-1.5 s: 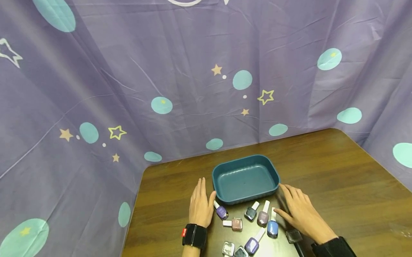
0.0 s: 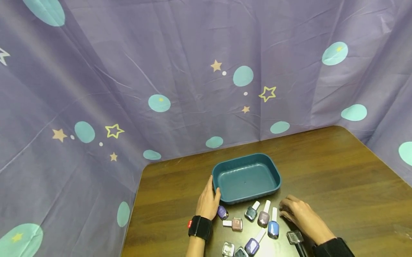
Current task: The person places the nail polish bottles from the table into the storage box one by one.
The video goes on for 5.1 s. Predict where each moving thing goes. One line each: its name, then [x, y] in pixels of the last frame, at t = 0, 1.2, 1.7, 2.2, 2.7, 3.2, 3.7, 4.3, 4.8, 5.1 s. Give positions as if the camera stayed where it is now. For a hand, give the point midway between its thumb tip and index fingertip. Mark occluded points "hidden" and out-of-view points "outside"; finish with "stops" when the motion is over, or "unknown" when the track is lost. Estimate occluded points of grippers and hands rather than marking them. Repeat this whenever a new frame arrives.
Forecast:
small silvery pink nail polish bottle: hidden [286, 207] [284, 182] [275, 180] [273, 182] stops
right hand: [276, 212] [283, 203] [281, 179] [270, 178] [267, 182] [266, 178] [271, 188] [272, 207] [266, 208] [265, 210]

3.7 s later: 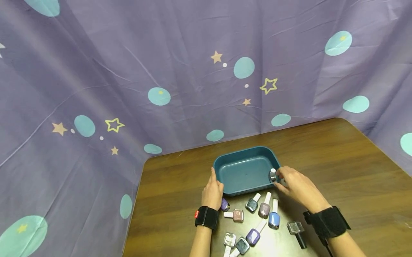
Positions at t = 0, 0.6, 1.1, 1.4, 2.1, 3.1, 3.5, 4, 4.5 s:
blue nail polish bottle: [274, 217] [274, 217] [274, 218] [279, 221] [277, 215] [268, 189] [266, 183] [265, 177] [264, 180]
glitter nail polish bottle with black cap: [296, 231] [296, 231] [292, 230] [292, 235] [294, 239] stops
right hand: [272, 181] [272, 200] [266, 201] [265, 203] [262, 199] [259, 183] [259, 175] stops

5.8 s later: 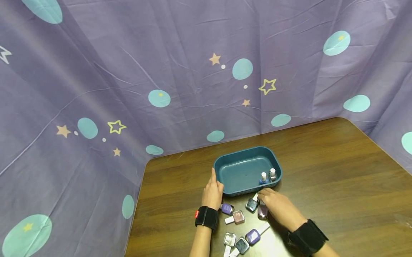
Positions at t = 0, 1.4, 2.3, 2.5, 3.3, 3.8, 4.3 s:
mauve nail polish bottle: [263, 211] [260, 208] [256, 185] [255, 182] [255, 181] stops
right hand: [257, 200] [257, 205] [254, 185] [254, 182] [253, 184] [252, 183] [257, 188]

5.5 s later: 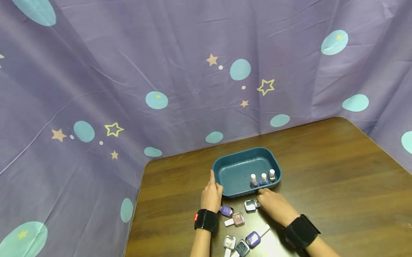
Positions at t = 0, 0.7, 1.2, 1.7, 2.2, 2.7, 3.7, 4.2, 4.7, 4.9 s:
dark teal nail polish bottle: [251, 206] [261, 206] [256, 197] [251, 189] [248, 183] [246, 185] stops
right hand: [257, 204] [256, 202] [252, 193] [247, 185] [242, 181] [241, 185] unknown

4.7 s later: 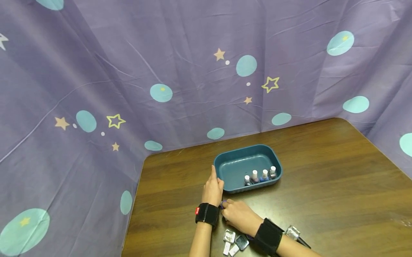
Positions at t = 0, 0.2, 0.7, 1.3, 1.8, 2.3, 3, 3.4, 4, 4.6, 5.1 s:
rose pink nail polish bottle: hidden hidden hidden [240, 200] [242, 189] [239, 183] stops
right hand: [221, 218] [221, 217] [224, 212] [234, 199] [235, 189] [233, 182] [232, 182] [235, 184] [229, 187] [219, 206] [222, 206]

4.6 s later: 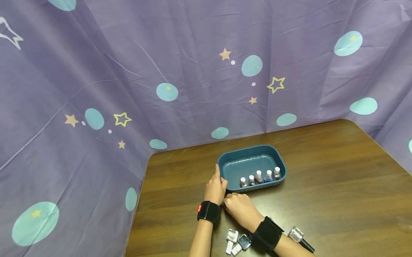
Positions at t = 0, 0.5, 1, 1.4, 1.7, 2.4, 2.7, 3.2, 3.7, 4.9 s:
small purple nail polish bottle: [227, 205] [225, 205] [228, 211] [231, 208] [235, 206] [238, 190] [236, 184] stops
right hand: [223, 205] [226, 205] [226, 207] [232, 209] [234, 208] [233, 192] [229, 186] [227, 181] [228, 184] [242, 206]

